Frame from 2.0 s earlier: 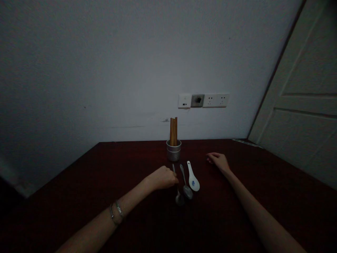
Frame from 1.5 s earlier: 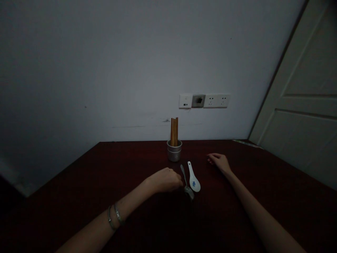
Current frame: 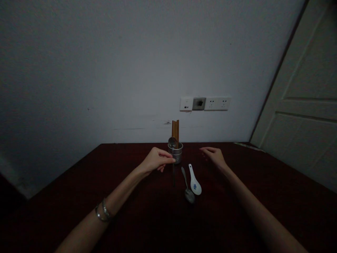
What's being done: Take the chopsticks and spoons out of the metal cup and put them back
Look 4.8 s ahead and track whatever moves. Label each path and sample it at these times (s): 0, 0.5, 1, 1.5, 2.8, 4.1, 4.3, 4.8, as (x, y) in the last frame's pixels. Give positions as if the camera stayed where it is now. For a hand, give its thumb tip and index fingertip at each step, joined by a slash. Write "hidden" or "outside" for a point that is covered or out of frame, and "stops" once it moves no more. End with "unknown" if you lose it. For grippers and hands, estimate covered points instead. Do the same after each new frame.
small round metal spoon: (173, 158) (173, 159) (175, 161) (183, 141) (176, 141) stops
left hand: (175, 161)/(174, 162) (176, 161)/(175, 163) (177, 163)/(176, 165) (171, 159)/(171, 159) (160, 158)/(162, 162) stops
right hand: (201, 149)/(200, 150) (177, 155)/(176, 155) (175, 157)/(174, 158) (184, 139)/(184, 141) (176, 138)/(176, 140) stops

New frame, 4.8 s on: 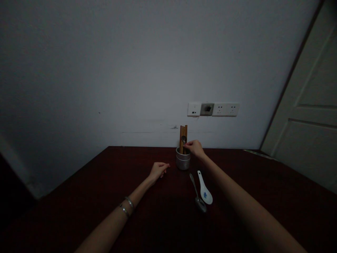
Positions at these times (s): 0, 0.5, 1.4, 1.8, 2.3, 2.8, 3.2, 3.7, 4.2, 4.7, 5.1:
large oval metal spoon: (197, 195) (197, 195) (197, 195) (197, 195) (197, 195) (197, 195) (198, 193) (197, 193) (197, 193) (195, 173) (185, 153)
left hand: (170, 164)/(170, 168) (170, 164)/(170, 169) (170, 165)/(170, 169) (170, 166)/(170, 169) (173, 173)/(173, 175) (191, 190)/(196, 189) (193, 191)/(200, 191) (194, 192)/(199, 192) (194, 191)/(196, 191) (193, 174)/(196, 175) (185, 156)/(182, 156)
right hand: (184, 146)/(184, 147) (185, 147)/(185, 148) (192, 148)/(191, 150) (207, 167)/(207, 168) (209, 167)/(208, 168) (210, 165)/(208, 169) stops

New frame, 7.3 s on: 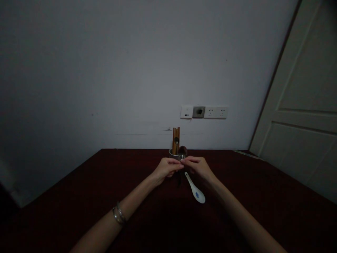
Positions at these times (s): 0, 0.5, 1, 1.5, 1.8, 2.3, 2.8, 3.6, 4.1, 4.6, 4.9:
large oval metal spoon: (181, 163) (187, 139) (182, 141) (176, 148) (176, 148) (175, 149) (176, 150) (171, 148) stops
left hand: (184, 166)/(183, 167) (159, 154)/(159, 158) (152, 157)/(152, 162) stops
right hand: (182, 161)/(181, 163) (190, 137)/(190, 138) (184, 139)/(184, 140) (179, 147)/(179, 148) (178, 148)/(179, 149) (178, 150)/(178, 151) (178, 151)/(179, 152) (179, 150)/(179, 151) (184, 148)/(184, 149) (196, 165)/(196, 166) (197, 167)/(197, 167)

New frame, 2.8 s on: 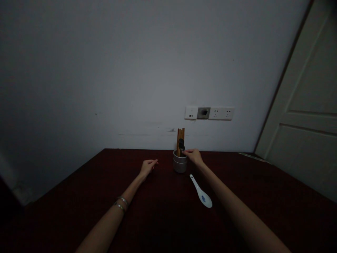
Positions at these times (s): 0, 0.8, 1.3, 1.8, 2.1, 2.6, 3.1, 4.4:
left hand: (158, 159)/(158, 164) (158, 160)/(158, 164) (158, 160)/(158, 165) (159, 160)/(158, 165) (159, 160)/(159, 164) (163, 145)/(166, 150) (196, 178)/(189, 173) (196, 176)/(194, 183)
right hand: (183, 152)/(183, 153) (184, 151)/(184, 152) (189, 149)/(189, 150) (201, 167)/(201, 168) (203, 169)/(202, 169) stops

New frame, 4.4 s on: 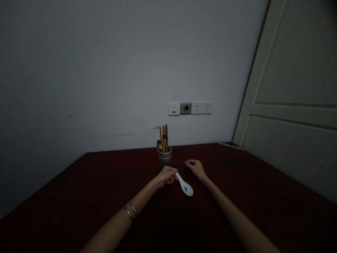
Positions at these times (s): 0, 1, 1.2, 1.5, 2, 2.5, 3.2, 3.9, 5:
white ceramic soup spoon: (183, 184) (170, 163) (169, 162) (167, 158) (167, 156) (176, 156) (173, 154) (167, 142) (167, 150)
left hand: (179, 169)/(177, 176) (163, 149)/(162, 157) (160, 147)/(160, 156) (158, 145)/(158, 153) (158, 146)/(159, 152) (170, 163)/(170, 167) (174, 174)/(174, 177) (157, 165)/(158, 170) (156, 165)/(159, 170)
right hand: (186, 163)/(184, 164) (185, 157)/(184, 158) (180, 154)/(179, 158) (178, 165)/(179, 169) (177, 160)/(178, 165) (183, 150)/(183, 152) (175, 142)/(174, 143) (169, 134)/(169, 135) (167, 146)/(168, 146)

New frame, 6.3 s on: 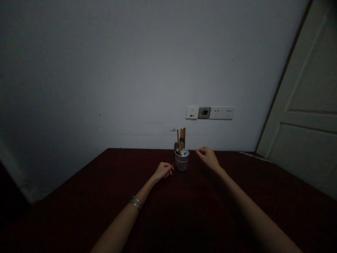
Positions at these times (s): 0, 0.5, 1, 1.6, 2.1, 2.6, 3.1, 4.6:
left hand: (172, 166)/(174, 171) (168, 166)/(170, 169) (168, 168)/(169, 172) (167, 169)/(169, 173) (167, 170)/(169, 174) (167, 170)/(169, 174) (167, 170)/(169, 174) (188, 162)/(179, 150)
right hand: (197, 150)/(196, 153) (204, 175)/(204, 169) (206, 177)/(205, 172) stops

